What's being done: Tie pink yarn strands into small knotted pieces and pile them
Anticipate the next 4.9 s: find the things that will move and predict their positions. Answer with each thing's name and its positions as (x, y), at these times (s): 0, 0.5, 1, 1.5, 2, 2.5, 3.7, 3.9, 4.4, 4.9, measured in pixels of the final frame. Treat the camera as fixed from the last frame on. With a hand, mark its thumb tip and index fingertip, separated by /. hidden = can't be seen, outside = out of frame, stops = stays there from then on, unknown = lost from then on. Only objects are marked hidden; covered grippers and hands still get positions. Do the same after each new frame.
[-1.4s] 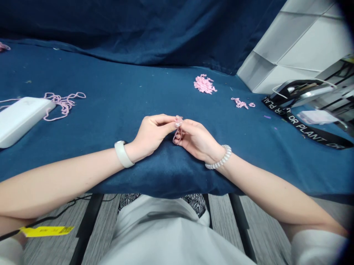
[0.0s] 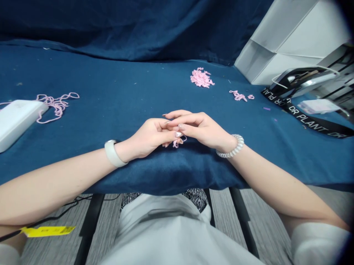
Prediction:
short pink yarn strand: (178, 139) (178, 138) (179, 137) (178, 140) (180, 141) (171, 124) (169, 136) stops
left hand: (183, 135)/(180, 139) (183, 134)/(180, 140) (183, 133)/(179, 140) (183, 138)/(180, 143) (187, 137)/(182, 142) (175, 116)/(172, 118) (175, 118)/(173, 120) (178, 121)/(174, 125) (182, 125)/(174, 130) (183, 127)/(175, 133)
right hand: (176, 130)/(167, 129) (175, 123)/(177, 132) (187, 105)/(177, 118) (174, 128)/(184, 133) (177, 120)/(186, 133) (165, 129)/(168, 140) (176, 133)/(178, 135) (179, 132)/(180, 134) (181, 131)/(184, 132) (181, 128)/(182, 130)

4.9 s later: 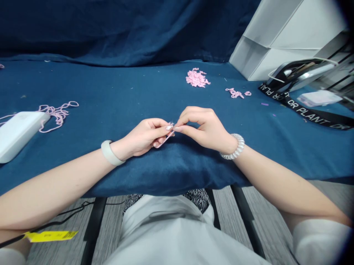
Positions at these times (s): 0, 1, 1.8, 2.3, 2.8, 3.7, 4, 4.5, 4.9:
short pink yarn strand: (166, 138) (166, 134) (174, 139) (177, 130) (178, 130) (171, 134) (172, 136) (168, 135) (172, 134)
left hand: (177, 129)/(171, 135) (160, 115)/(160, 116) (178, 130)/(171, 135) (178, 125)/(171, 130) (178, 127)/(173, 131) (172, 122)/(167, 127) (171, 122)/(169, 126) (176, 127)/(171, 129) (172, 122)/(170, 126)
right hand: (175, 130)/(176, 132) (178, 121)/(184, 123) (176, 133)/(184, 137) (179, 123)/(187, 127) (180, 122)/(187, 125) (177, 119)/(182, 125) (176, 123)/(181, 127) (175, 124)/(179, 127) (181, 119)/(183, 122)

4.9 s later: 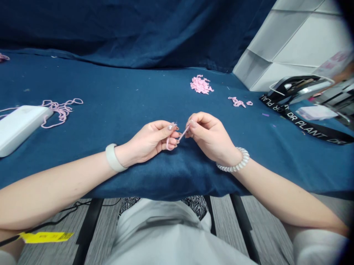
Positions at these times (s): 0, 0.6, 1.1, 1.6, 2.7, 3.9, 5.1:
short pink yarn strand: (178, 138) (175, 143) (174, 144) (175, 141) (175, 145) (176, 145) (179, 147)
left hand: (178, 127)/(176, 130) (182, 130)/(178, 139) (183, 136)/(177, 143) (186, 138)/(176, 142) (187, 141)/(177, 147) (185, 136)/(183, 143) (186, 144)/(183, 145)
right hand: (189, 125)/(189, 127) (179, 132)/(182, 136) (177, 133)/(181, 136) (185, 127)/(180, 131) (177, 135)/(177, 137) (179, 129)/(181, 137) (178, 132)/(178, 137)

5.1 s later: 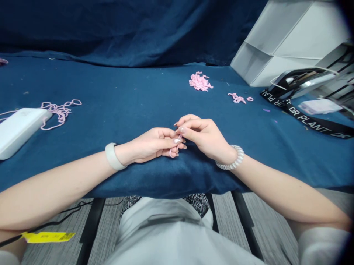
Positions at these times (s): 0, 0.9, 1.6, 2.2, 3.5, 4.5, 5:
short pink yarn strand: (178, 145) (181, 132) (181, 139) (178, 135) (176, 139) (180, 147) (178, 139)
left hand: (185, 142)/(182, 143) (180, 138)/(183, 139) (179, 150)/(179, 149) (180, 139)/(178, 141) (182, 141)/(178, 140) (184, 144)/(176, 144) (182, 136)/(173, 137)
right hand: (176, 131)/(176, 135) (183, 121)/(181, 126) (178, 125)/(180, 133) (176, 129)/(179, 135) (175, 135)/(175, 137) (179, 129)/(181, 148) (176, 131)/(180, 140)

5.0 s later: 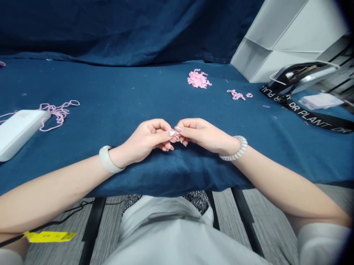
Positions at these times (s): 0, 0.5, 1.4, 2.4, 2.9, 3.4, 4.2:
short pink yarn strand: (175, 138) (173, 134) (172, 139) (173, 143) (172, 144) (171, 154) (168, 155)
left hand: (179, 134)/(171, 136) (176, 130)/(169, 133) (176, 138)/(170, 138) (179, 143)/(172, 143) (172, 137)/(173, 133) (174, 130)/(173, 126) (176, 129)/(176, 135)
right hand: (173, 129)/(178, 138) (178, 131)/(180, 136) (174, 144)/(179, 145) (177, 143)/(178, 142) (178, 143)/(177, 142) (172, 155)/(173, 156) (172, 155)/(171, 159)

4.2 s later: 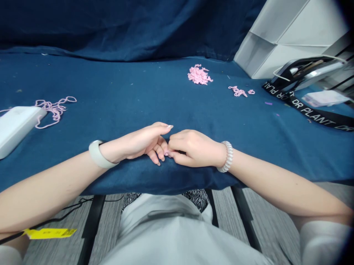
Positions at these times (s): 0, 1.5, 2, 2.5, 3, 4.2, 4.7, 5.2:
short pink yarn strand: (167, 153) (169, 153) (170, 141) (173, 135) (175, 134) (173, 131) (173, 131) (176, 125)
left hand: (176, 126)/(176, 133) (170, 126)/(175, 134) (174, 136)/(172, 136) (177, 136)/(173, 136) (175, 137)/(175, 135) (176, 132)/(172, 133) (177, 132)/(173, 133) (174, 129)/(171, 129)
right hand: (171, 153)/(170, 157) (172, 153)/(178, 158) (170, 143)/(177, 147) (172, 136)/(181, 139) (174, 135)/(180, 139) (177, 127)/(181, 133) (176, 126)/(181, 134) (180, 120)/(186, 130)

